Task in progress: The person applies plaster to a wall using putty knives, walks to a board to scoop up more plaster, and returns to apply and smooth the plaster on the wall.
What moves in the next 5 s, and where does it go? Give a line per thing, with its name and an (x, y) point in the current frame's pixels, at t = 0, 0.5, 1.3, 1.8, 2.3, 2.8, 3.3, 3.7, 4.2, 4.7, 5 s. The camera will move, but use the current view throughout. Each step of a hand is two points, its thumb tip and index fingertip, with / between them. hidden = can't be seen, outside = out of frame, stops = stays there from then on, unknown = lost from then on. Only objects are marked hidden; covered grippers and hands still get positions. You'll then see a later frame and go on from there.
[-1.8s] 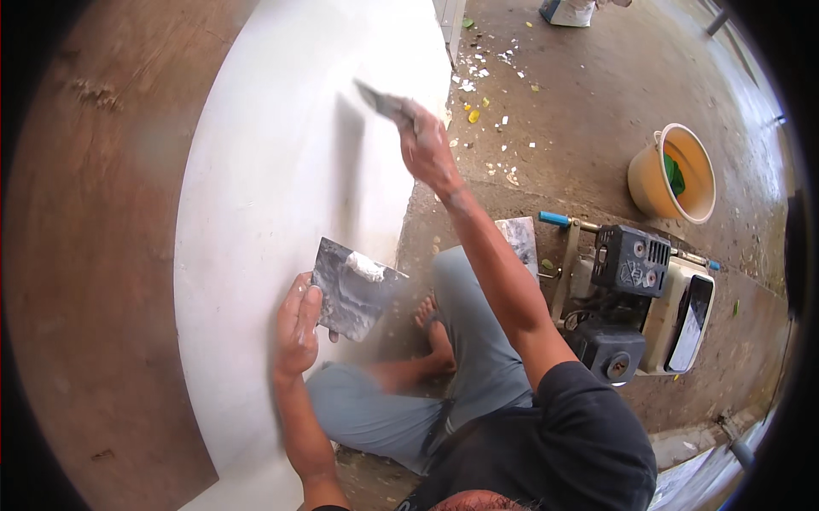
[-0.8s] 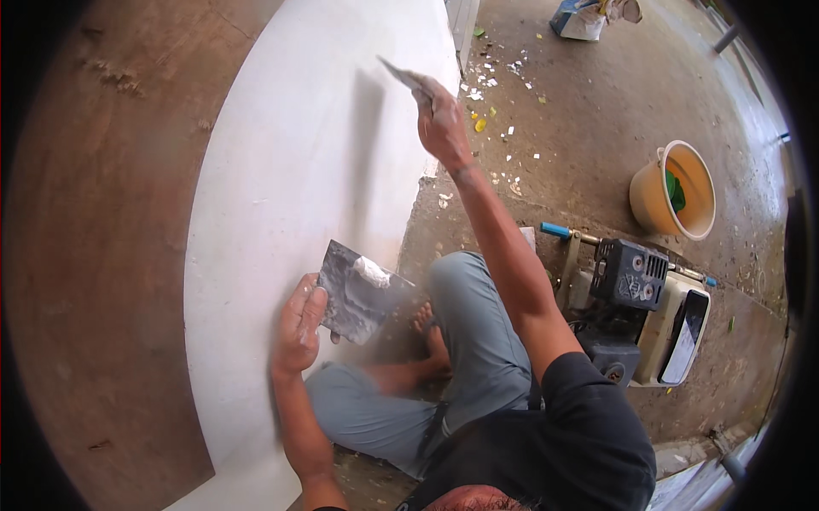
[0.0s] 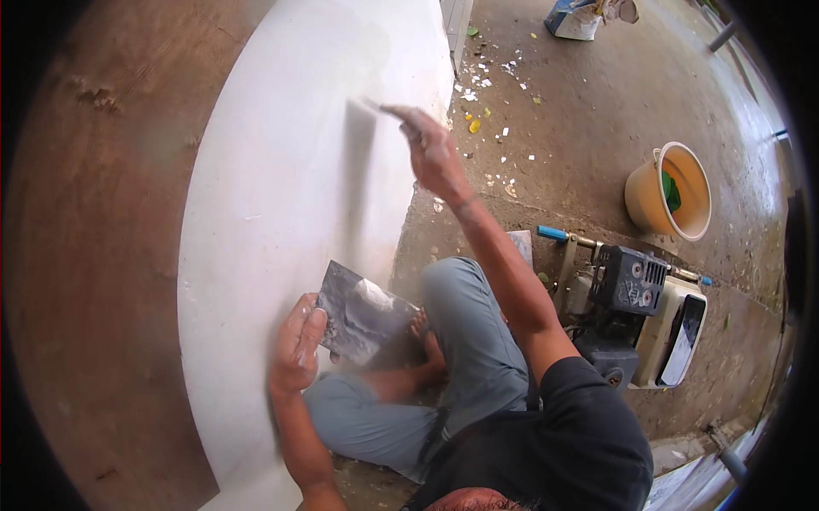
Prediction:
narrower metal putty blade: (389, 112) (423, 98) (416, 56) (424, 59) (393, 87) (419, 77) (343, 140) (376, 104) (402, 38) (439, 204) (420, 315)
left hand: (314, 307)/(329, 302) (317, 308)/(331, 302) (319, 310)/(329, 302) (324, 311)/(336, 303) (317, 311)/(329, 302) (324, 309)/(338, 303) (316, 311)/(329, 304) (320, 306)/(338, 303) (321, 312)/(336, 301) (306, 316)/(321, 301) (334, 317)/(355, 293)
right hand: (402, 121)/(384, 104) (425, 110)/(419, 100) (423, 65)/(417, 51) (426, 67)/(422, 58) (399, 110)/(384, 89) (420, 85)/(414, 78) (382, 135)/(360, 111) (395, 117)/(384, 97) (411, 50)/(402, 34) (446, 235)/(431, 205) (451, 323)/(419, 325)

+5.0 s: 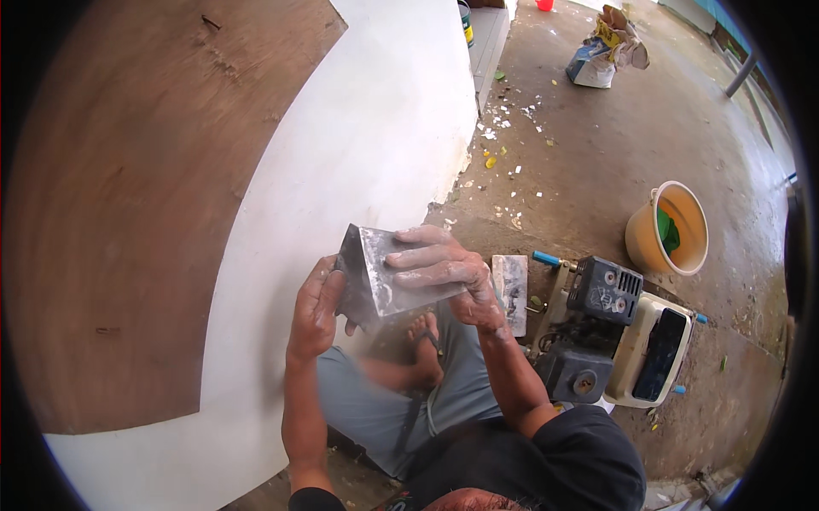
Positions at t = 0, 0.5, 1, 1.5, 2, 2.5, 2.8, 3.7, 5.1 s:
wide metal putty blade: (351, 275) (353, 270) (335, 289) (341, 376) (361, 311) (358, 314) (360, 311) (364, 313) (368, 309)
narrower metal putty blade: (403, 271) (443, 247) (380, 287) (360, 263) (324, 158) (338, 177) (318, 172) (298, 140) (352, 102)
left hand: (338, 271)/(358, 261) (326, 272)/(338, 263) (319, 302)/(322, 288) (330, 389)/(325, 377) (339, 314)/(339, 308) (341, 315)/(340, 309) (344, 313)/(343, 309) (347, 312)/(345, 311) (352, 306)/(349, 307)
right hand: (427, 283)/(401, 278) (455, 255)/(449, 238) (399, 286)/(392, 279) (381, 261)/(372, 249) (352, 164)/(320, 157) (353, 192)/(328, 174) (342, 185)/(311, 172) (323, 143)/(295, 123) (372, 131)/(349, 99)

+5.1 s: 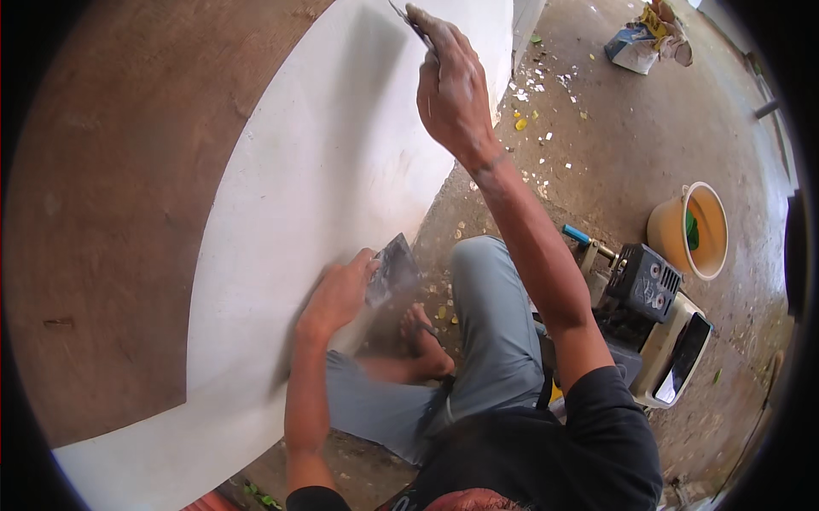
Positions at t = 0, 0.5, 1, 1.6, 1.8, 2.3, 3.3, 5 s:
wide metal putty blade: (392, 270) (386, 280) (389, 272) (397, 278) (392, 278) (392, 273) (390, 283) (379, 307)
narrower metal putty blade: (412, 23) (309, 146) (322, 98) (337, 133) (372, 169) (333, 139) (339, 80) (333, 178)
left hand: (374, 265)/(369, 266) (371, 266)/(369, 263) (371, 269)/(372, 266) (375, 277)/(372, 272) (376, 272)/(374, 268) (376, 269)/(372, 267) (378, 271)/(370, 273) (378, 285)/(375, 274)
right hand: (431, 60)/(409, 19) (358, 165)/(312, 127) (345, 122)/(305, 108) (360, 151)/(320, 137) (398, 181)/(358, 165) (351, 166)/(320, 145) (371, 98)/(332, 69) (368, 200)/(350, 147)

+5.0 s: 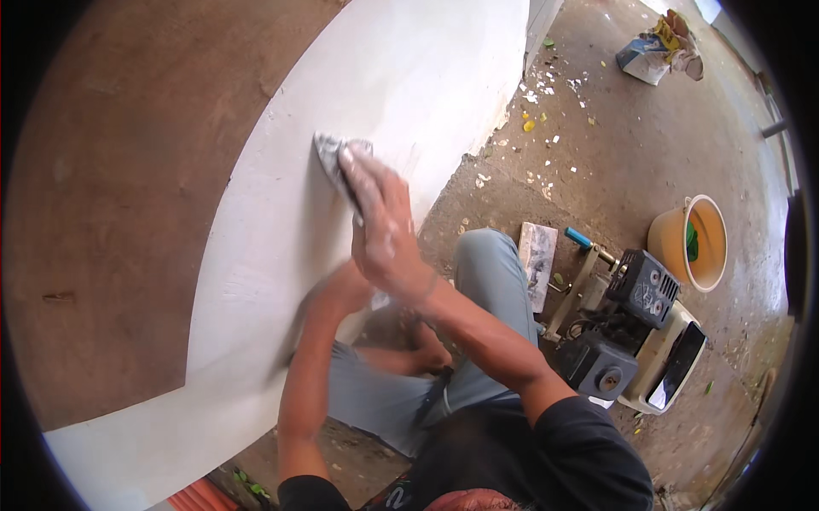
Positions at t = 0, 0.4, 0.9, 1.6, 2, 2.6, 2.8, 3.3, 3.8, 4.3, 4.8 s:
wide metal putty blade: (380, 299) (391, 281) (390, 279) (387, 281) (392, 278) (388, 279) (386, 270) (381, 241) (423, 261) (381, 210) (395, 262)
narrower metal putty blade: (343, 169) (388, 98) (379, 91) (388, 147) (389, 88) (431, 75) (326, 202) (457, 174) (448, 196) (440, 228) (458, 59)
left hand: (380, 277)/(377, 266) (383, 268)/(373, 272) (381, 267)/(371, 271) (379, 268)/(370, 270) (381, 267)/(374, 269) (377, 267)/(369, 269) (376, 265)/(376, 257) (360, 244)/(368, 227) (372, 256)/(383, 229) (353, 217)/(358, 195) (377, 256)/(381, 247)
right hand: (376, 192)/(362, 139) (404, 127)/(384, 97) (401, 126)/(387, 88) (412, 155)/(393, 127) (412, 121)/(398, 85) (440, 87)/(433, 71) (370, 212)/(348, 184) (481, 196)/(460, 173) (470, 212)/(448, 201) (464, 231)/(448, 215) (469, 81)/(463, 64)

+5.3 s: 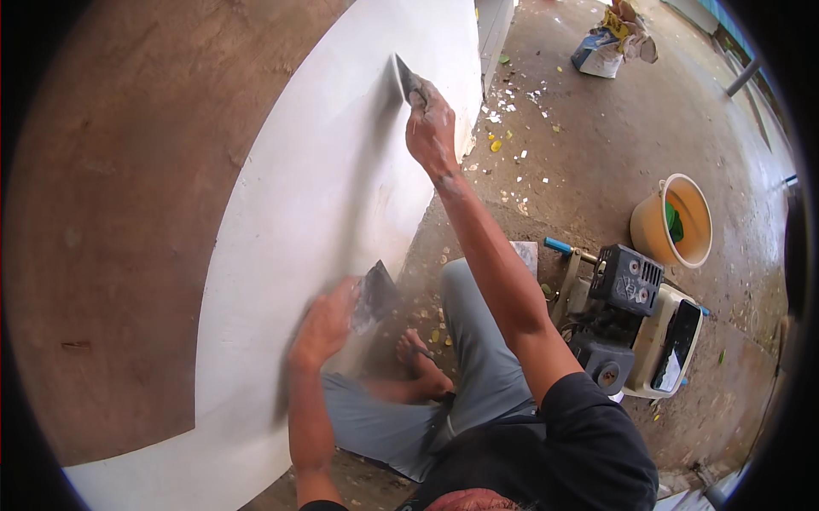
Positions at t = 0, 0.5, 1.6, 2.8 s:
wide metal putty blade: (374, 295) (375, 299) (378, 300) (372, 317)
narrower metal putty blade: (409, 82) (414, 89) (387, 133) (402, 256)
left hand: (355, 291)/(358, 284) (358, 299)/(361, 288) (362, 293)/(366, 289) (346, 321)/(346, 301)
right hand: (414, 96)/(410, 80) (418, 104)/(411, 88) (402, 145)/(379, 122) (412, 267)/(404, 263)

